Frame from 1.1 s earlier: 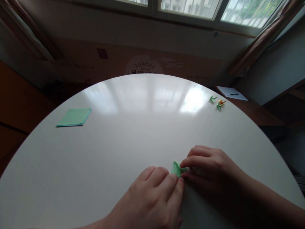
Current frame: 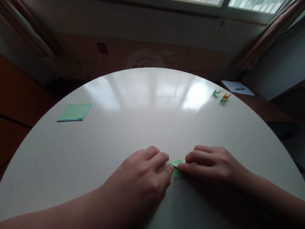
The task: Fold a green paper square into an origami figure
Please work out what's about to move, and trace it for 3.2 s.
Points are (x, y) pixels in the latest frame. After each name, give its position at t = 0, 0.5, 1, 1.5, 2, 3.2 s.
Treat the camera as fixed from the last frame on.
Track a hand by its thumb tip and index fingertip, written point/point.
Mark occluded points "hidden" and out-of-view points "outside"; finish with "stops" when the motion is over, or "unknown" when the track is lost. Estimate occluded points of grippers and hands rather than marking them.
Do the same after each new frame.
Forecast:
left hand: (170, 177)/(173, 175) (173, 165)/(175, 171) (171, 165)/(174, 170) (169, 166)/(175, 171) (171, 167)/(174, 171) (165, 189)/(176, 176)
right hand: (189, 168)/(180, 169) (190, 170)/(179, 170) (183, 171)/(179, 171) (183, 169)/(177, 173) (185, 170)/(179, 174) (184, 169)/(175, 173)

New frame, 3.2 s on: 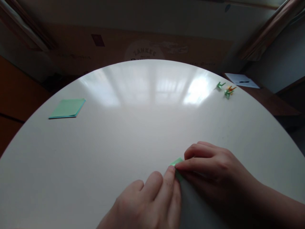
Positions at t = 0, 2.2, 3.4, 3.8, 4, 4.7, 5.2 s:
small folded green origami paper: (177, 167) (179, 169) hidden hidden hidden hidden (177, 188)
left hand: (164, 192)/(176, 176) (172, 198)/(176, 188) unknown

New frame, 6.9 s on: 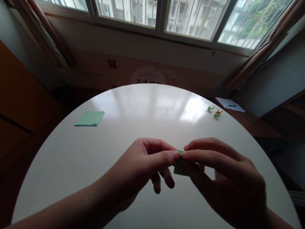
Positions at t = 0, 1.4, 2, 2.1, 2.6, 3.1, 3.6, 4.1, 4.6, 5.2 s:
small folded green origami paper: (181, 163) (178, 151) (183, 162) (182, 162) (181, 152) (178, 149) (179, 153) (177, 148) (177, 145) (178, 145)
left hand: (187, 163)/(186, 166) (170, 137)/(167, 133) (182, 158)/(180, 144) (183, 160)/(181, 146) (180, 154)/(179, 152) (177, 154)/(174, 153) (178, 153)/(176, 154) (178, 148)/(173, 150) (179, 151)/(176, 151) (178, 150)/(177, 149)
right hand: (188, 163)/(182, 164) (181, 154)/(180, 150) (181, 158)/(173, 139) (180, 158)/(173, 140) (178, 149)/(172, 136) (179, 150)/(173, 138) (181, 153)/(172, 136) (184, 151)/(181, 147) (177, 159)/(178, 149) (178, 160)/(180, 150)

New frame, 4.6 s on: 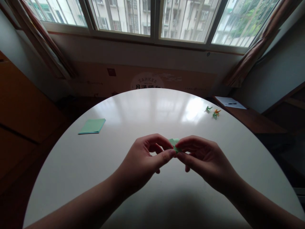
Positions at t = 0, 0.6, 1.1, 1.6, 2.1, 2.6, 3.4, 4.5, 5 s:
small folded green origami paper: (174, 146) (175, 146) (173, 144) (174, 150) (174, 155) (174, 155) (175, 158) (177, 161) (175, 154)
left hand: (176, 152)/(174, 152) (175, 151)/(174, 150) (172, 147)/(172, 144) (179, 151)/(175, 153) (179, 153)/(176, 154) (178, 152)/(177, 154) (181, 154)/(178, 159) (184, 161)/(183, 161) (180, 153)/(175, 151)
right hand: (175, 160)/(175, 150) (175, 160)/(177, 151) (176, 159)/(177, 148) (179, 154)/(178, 151) (176, 157)/(176, 153) (175, 157)/(176, 151) (179, 160)/(179, 154) (180, 158)/(184, 162) (181, 159)/(181, 155)

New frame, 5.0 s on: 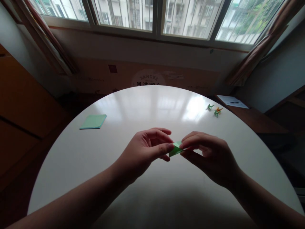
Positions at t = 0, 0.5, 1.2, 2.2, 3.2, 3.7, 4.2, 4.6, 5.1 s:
small folded green origami paper: (175, 149) (170, 156) (168, 167) (169, 167) (165, 164) (165, 165) (168, 170) (169, 168) (170, 171)
left hand: (180, 149)/(175, 147) (166, 150)/(168, 147) (158, 173)/(171, 172) (160, 177)/(171, 173) (159, 182)/(169, 172) (160, 184)/(170, 175) (162, 188)/(172, 192) (160, 178)/(170, 177) (161, 178)/(171, 177)
right hand: (181, 155)/(181, 151) (174, 163)/(173, 162) (176, 169)/(173, 172) (176, 168)/(174, 169) (175, 167)/(169, 171) (174, 169)/(169, 171) (177, 171)/(168, 173) stops

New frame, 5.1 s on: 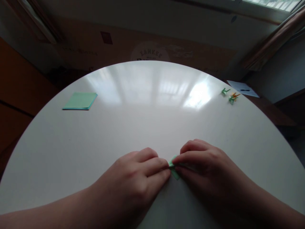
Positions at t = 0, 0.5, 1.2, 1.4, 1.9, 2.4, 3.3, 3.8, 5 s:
left hand: (163, 179)/(175, 176) (166, 164)/(170, 170) (161, 165)/(167, 173) (158, 172)/(166, 174) (157, 174)/(168, 169) (161, 188)/(173, 181) (162, 187)/(172, 178) (161, 192)/(175, 179) (170, 203)/(184, 185)
right hand: (180, 169)/(172, 170) (180, 167)/(174, 171) (181, 167)/(173, 171) (180, 167)/(173, 172) (181, 168)/(175, 174) (181, 167)/(176, 176) (182, 169)/(183, 182) (182, 168)/(181, 173) (182, 167)/(177, 170)

